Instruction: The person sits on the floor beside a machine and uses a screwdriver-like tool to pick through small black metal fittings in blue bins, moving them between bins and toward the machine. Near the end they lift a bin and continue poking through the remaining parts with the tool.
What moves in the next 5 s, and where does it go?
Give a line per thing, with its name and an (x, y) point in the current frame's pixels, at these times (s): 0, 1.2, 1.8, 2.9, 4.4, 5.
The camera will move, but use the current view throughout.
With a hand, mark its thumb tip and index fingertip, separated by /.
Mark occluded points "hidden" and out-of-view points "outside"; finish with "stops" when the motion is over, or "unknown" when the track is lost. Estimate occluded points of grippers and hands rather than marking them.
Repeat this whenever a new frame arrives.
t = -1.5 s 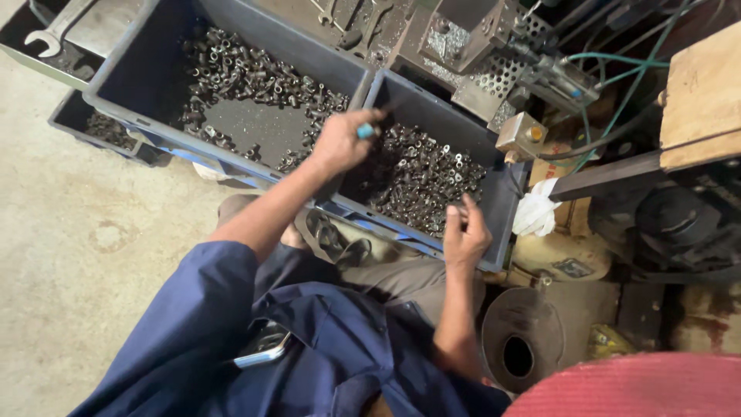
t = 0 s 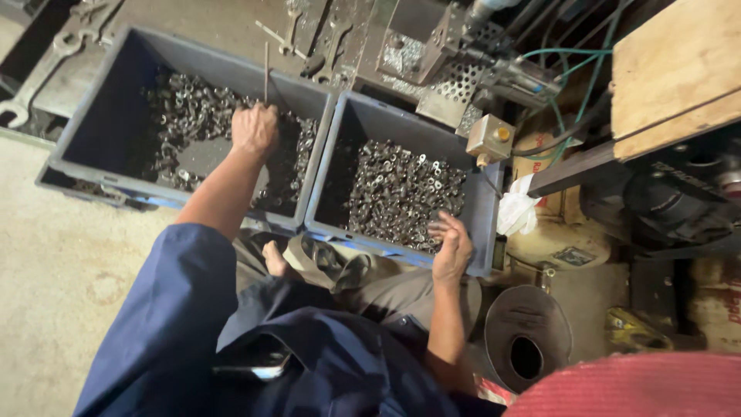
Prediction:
screwdriver-like tool with teal handle: (266, 90) (381, 177) (447, 45) (468, 52) (372, 163) (371, 162)
small black metal fitting: hidden (457, 209) (479, 217) (478, 212) (461, 53) (468, 53)
left hand: (273, 115)/(274, 114) (367, 223)/(381, 179) (433, 54)/(431, 47) (448, 52)/(451, 46) (361, 172)/(365, 160) (360, 171)/(367, 156)
right hand: (456, 232)/(443, 214) (453, 211)/(457, 201) (478, 221)/(482, 217) (480, 216)/(482, 213) (477, 37)/(473, 36) (490, 137)/(508, 121)

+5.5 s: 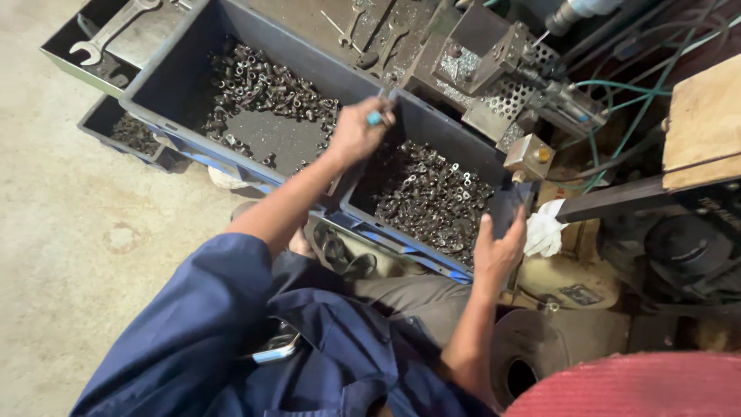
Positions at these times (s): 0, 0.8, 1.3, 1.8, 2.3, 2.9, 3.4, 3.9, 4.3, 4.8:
screwdriver-like tool with teal handle: (381, 104) (333, 85) (338, 82) (334, 77) (393, 158) (410, 171) (502, 62) (521, 60) (392, 183) (386, 210)
small black metal fitting: hidden hidden hidden hidden (425, 194) (497, 231) (508, 242) (509, 236) (501, 194) (517, 84)
left hand: (386, 119)/(389, 107) (327, 111)/(329, 110) (330, 107)/(334, 106) (331, 102)/(332, 101) (419, 204)/(416, 190) (388, 209)/(408, 163) (481, 82)/(483, 68) (506, 75)/(516, 68) (387, 186)/(400, 177) (373, 219)/(391, 192)
right hand: (485, 215)/(523, 203) (490, 240)/(505, 231) (488, 238)/(505, 230) (486, 236)/(510, 228) (434, 202)/(421, 192) (486, 230)/(498, 220) (502, 243)/(517, 239) (504, 243)/(514, 241) (507, 202)/(513, 195) (532, 72)/(530, 74)

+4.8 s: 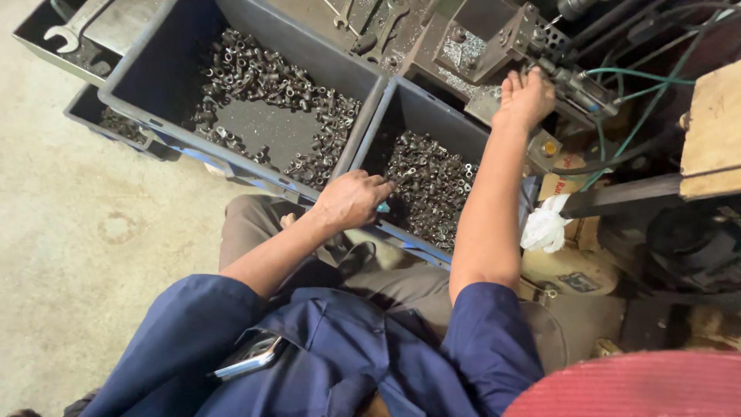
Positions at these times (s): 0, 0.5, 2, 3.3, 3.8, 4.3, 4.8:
screwdriver-like tool with teal handle: (386, 204) (386, 204) (333, 146) (337, 132) (418, 224) (360, 230) (373, 258)
small black metal fitting: hidden hidden hidden (355, 147) (455, 226) (524, 241) (519, 248)
left hand: (372, 213)/(390, 185) (373, 210)/(392, 184) (324, 150)/(321, 148) (344, 139)/(348, 139) (419, 244)/(421, 244) (357, 272)/(355, 263) (350, 294)/(360, 285)
right hand: (541, 57)/(538, 59) (534, 49)/(538, 42) (457, 220)/(478, 205) (411, 209)/(427, 184) (460, 233)/(466, 220) (542, 244)/(536, 234) (521, 252)/(514, 245)

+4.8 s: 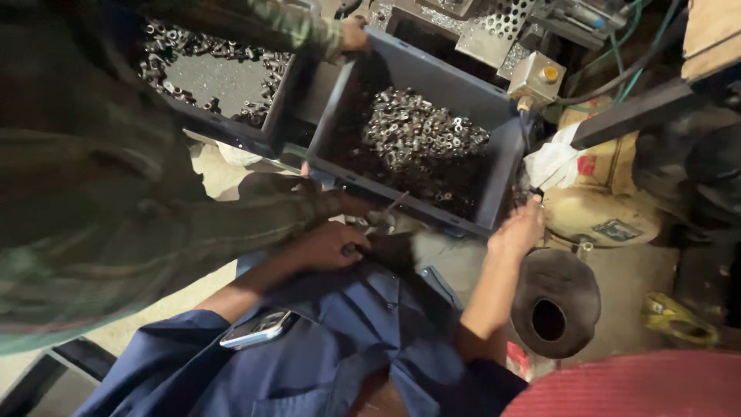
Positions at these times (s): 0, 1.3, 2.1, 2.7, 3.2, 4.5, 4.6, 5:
screwdriver-like tool with teal handle: (376, 220) (348, 232) (361, 157) (327, 176) (336, 178) stops
small black metal fitting: (535, 195) (494, 219) (464, 218) (458, 217) (456, 217) (414, 211) stops
left hand: (357, 257)/(366, 248) (345, 256)/(355, 239) (361, 178)/(357, 161) (331, 200)/(325, 189) (333, 202)/(331, 192) (329, 197)/(326, 189) stops
right hand: (537, 198)/(529, 193) (484, 216)/(495, 212) (457, 217)/(465, 210) (452, 222)/(460, 213) (451, 220)/(461, 213) (413, 214)/(417, 213) stops

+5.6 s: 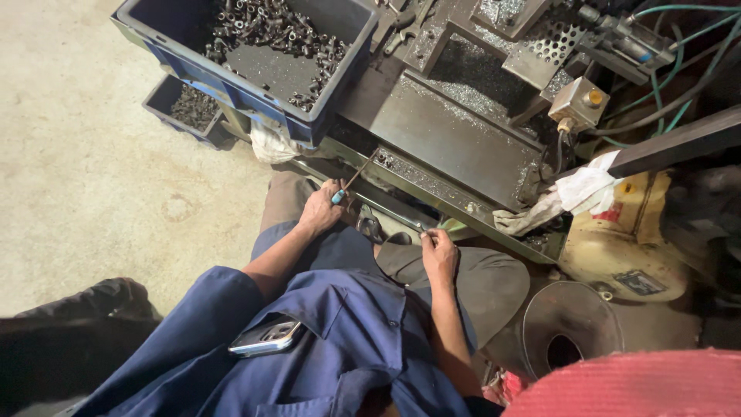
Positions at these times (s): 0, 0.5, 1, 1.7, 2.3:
screwdriver-like tool with teal handle: (353, 178) (354, 193) (332, 188) (258, 174) (373, 151)
small black metal fitting: (424, 231) (427, 229) (465, 233) (515, 215) (493, 232)
empty blue plastic bin: hidden hidden hidden (442, 125) (439, 168)
left hand: (345, 197)/(344, 192) (346, 200)/(344, 195) (336, 199)/(332, 193) (276, 193)/(279, 192) (366, 172)/(363, 163)
right hand: (424, 234)/(428, 232) (427, 232)/(432, 230) (469, 236)/(473, 233) (513, 225)/(521, 221) (494, 236)/(501, 233)

